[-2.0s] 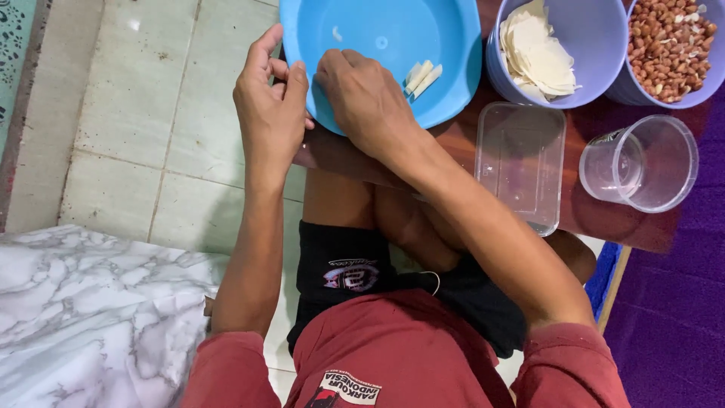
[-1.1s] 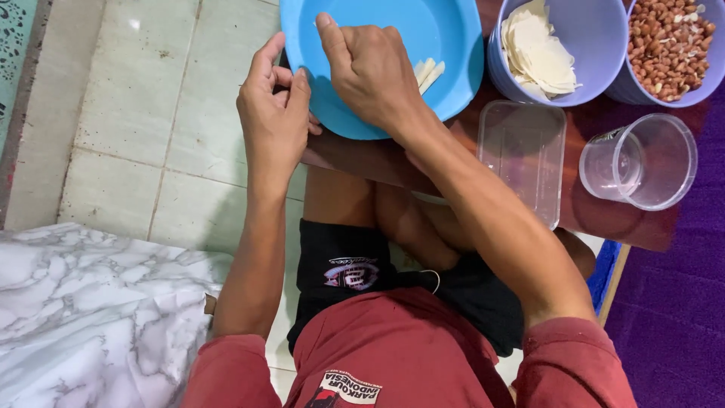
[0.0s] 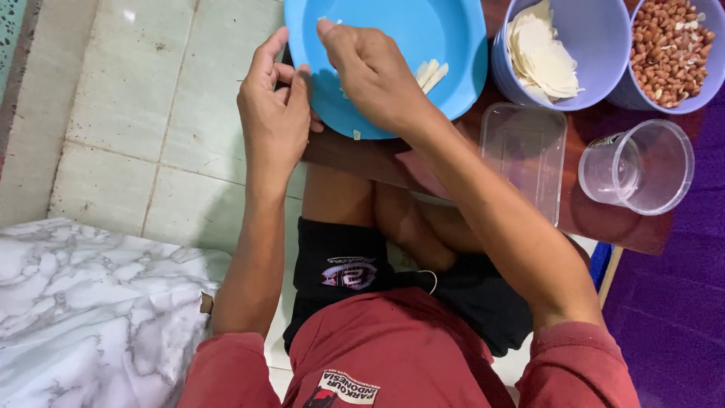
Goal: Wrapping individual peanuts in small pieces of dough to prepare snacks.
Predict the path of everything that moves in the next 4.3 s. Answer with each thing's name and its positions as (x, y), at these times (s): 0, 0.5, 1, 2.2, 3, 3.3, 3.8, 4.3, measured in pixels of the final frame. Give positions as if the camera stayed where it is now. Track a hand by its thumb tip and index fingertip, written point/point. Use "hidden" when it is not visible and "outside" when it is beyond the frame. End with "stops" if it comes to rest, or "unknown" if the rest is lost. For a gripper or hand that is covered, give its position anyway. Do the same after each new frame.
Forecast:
blue plastic plate: (385, 45) (387, 47) (386, 41) (389, 47) (392, 64) (379, 67) stops
pile of dough scraps: hidden (351, 88) (331, 92) (356, 95) (341, 94) (337, 103) stops
small dough roll: (427, 73) (427, 73) (427, 73) (427, 73) (427, 73) (427, 73) (427, 73) (410, 114)
left hand: (306, 70)/(286, 31) (348, 120)/(302, 33) (310, 82)/(283, 31) (307, 88)/(285, 34) (299, 76)/(287, 25) (340, 118)/(307, 40) (380, 123)/(381, 84) (369, 113)/(366, 82)
right hand: (328, 28)/(350, 80) (347, 4)/(352, 30) (339, 74)/(321, 61) (393, 113)/(383, 79) (352, 60)/(342, 28) (419, 51)/(396, 29) (428, 106)/(410, 81) (435, 107)/(416, 85)

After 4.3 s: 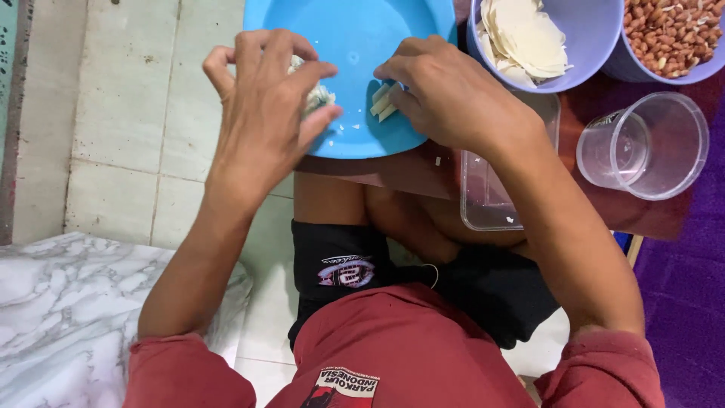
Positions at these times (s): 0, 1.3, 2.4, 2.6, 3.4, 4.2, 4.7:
small dough roll: (383, 102) (519, 136) (618, 176) (628, 183) (623, 192) (383, 74) (376, 94)
left hand: (339, 105)/(332, 73) (518, 154)/(520, 136) (616, 181)/(620, 135) (624, 187)/(625, 139) (618, 202)/(619, 145) (391, 90)/(396, 43) (374, 101)/(378, 39)
right hand: (407, 93)/(386, 72) (524, 161)/(531, 138) (709, 187)/(660, 189) (706, 248)/(680, 197) (661, 213)/(705, 180) (444, 130)/(438, 100) (427, 108)/(418, 86)

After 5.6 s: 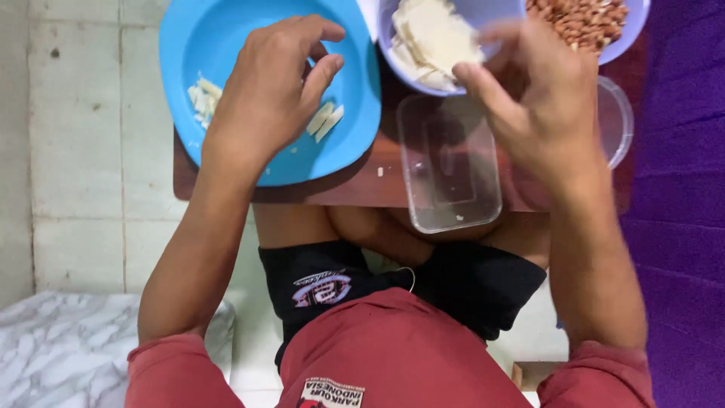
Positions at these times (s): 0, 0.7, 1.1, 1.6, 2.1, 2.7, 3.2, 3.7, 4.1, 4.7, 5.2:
stack of dough wrappers: (437, 39) (414, 30) (431, 5) (524, 11) (524, 12) (524, 14) (525, 15) (524, 16) (524, 15) (521, 14) (518, 14)
purple bowl of dough pieces: (450, 32) (455, 18) (457, 17) (492, 23) stops
left hand: (335, 59)/(335, 35) (393, 37)/(397, 12) (393, 43)/(396, 18) (427, 86)/(444, 30) (434, 42)/(442, 37) (444, 17)/(431, 15) (432, 8)/(429, 6) (436, 5)/(424, 14) outside outside (433, 38)/(430, 21)
right hand: (461, 64)/(478, 40) (427, 28)/(435, 1) (458, 0)/outside outside outside outside outside outside outside outside outside

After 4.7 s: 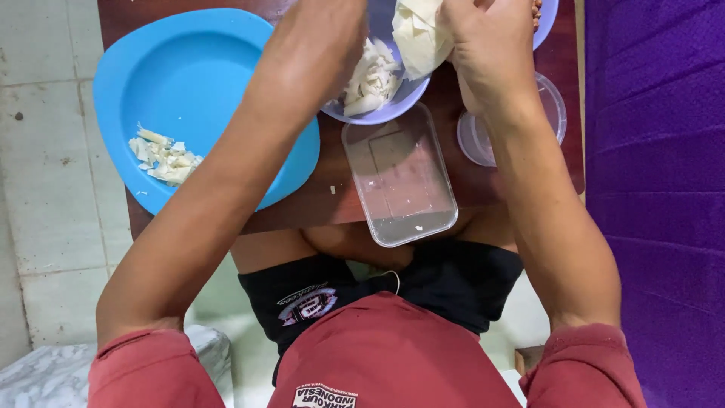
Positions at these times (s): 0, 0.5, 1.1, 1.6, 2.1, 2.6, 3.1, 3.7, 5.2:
stack of dough wrappers: (421, 34) (419, 34) (417, 35) (420, 35) (410, 34) (386, 34) (371, 32) (369, 37) (363, 33)
left hand: (352, 25)/(354, 17) (357, 63)/(350, 48) (363, 40)/(354, 32) (363, 35)/(352, 10) outside (369, 46)/(365, 21) (341, 12)/outside (348, 21)/(354, 6) (330, 18)/outside
right hand: outside (447, 14)/(451, 0) (446, 13)/outside (445, 15)/(450, 3) outside outside outside outside/(389, 14) (403, 11)/(403, 3)

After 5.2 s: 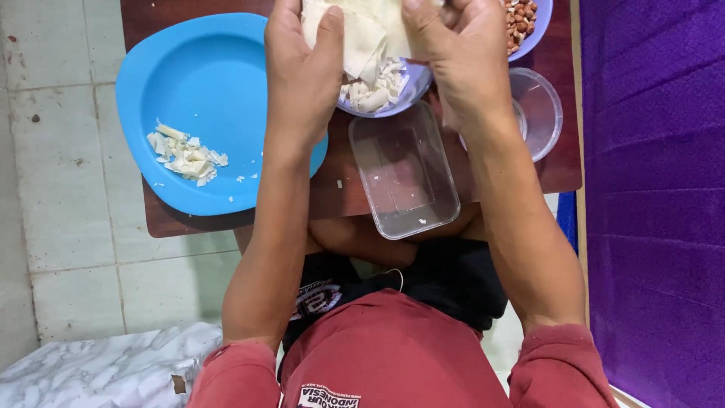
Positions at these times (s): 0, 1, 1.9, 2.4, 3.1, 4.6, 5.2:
stack of dough wrappers: (368, 28) (371, 38) (439, 30) (433, 29) (441, 145) (391, 178) (391, 178)
purple bowl of dough pieces: (372, 54) (372, 54) (372, 54) (372, 54) (372, 54) (355, 53) (358, 64)
single dough wrapper: hidden hidden hidden hidden (345, 54) (342, 28) (343, 48)
left hand: (335, 13)/outside (357, 11)/(354, 10) (369, 36)/(358, 28) (380, 52)/(367, 20) (369, 111)/(358, 114) (307, 69)/(313, 60) (344, 54)/(339, 37)
right hand: (409, 5)/outside (385, 14)/(381, 5) (454, 11)/outside (455, 4)/outside (447, 145)/(458, 107) (356, 26)/(362, 22) (362, 39)/(356, 32)

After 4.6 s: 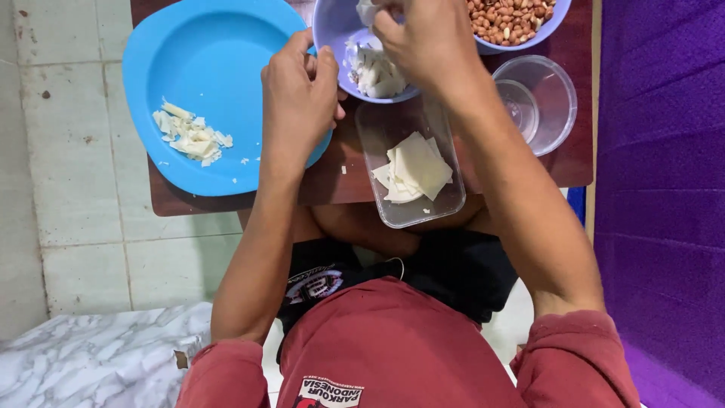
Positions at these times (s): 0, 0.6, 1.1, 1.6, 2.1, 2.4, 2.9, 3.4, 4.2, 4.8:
purple bowl of dough pieces: (379, 39) (384, 51) (384, 51) (384, 51) (382, 57) (379, 58) (380, 46) (402, 60) (374, 26) (366, 30)
single dough wrapper: (367, 11) (371, 33) (424, 155) (414, 162) hidden hidden hidden hidden hidden hidden
single dough wrapper: hidden hidden hidden hidden (377, 16) (387, 28) (411, 159) hidden hidden hidden
single dough wrapper: hidden hidden hidden hidden hidden hidden hidden (368, 77) (409, 68) (409, 125)
left hand: (329, 54)/(334, 45) (369, 39)/(365, 21) (407, 149)/(409, 145) (399, 150)/(382, 138) (332, 85)/(328, 42) (329, 80)/(327, 44) (325, 63)/(317, 15) (340, 81)/(334, 23) (329, 38)/outside (391, 143)/(394, 94)
right hand: (380, 10)/(386, 5) (388, 24)/(383, 16) (444, 144)/(438, 130) (421, 163)/(419, 158) (389, 47)/(393, 42) (402, 35)/(392, 14) (423, 162)/(426, 138) (392, 92)/(370, 58) (413, 71)/(415, 24) (402, 140)/(423, 127)

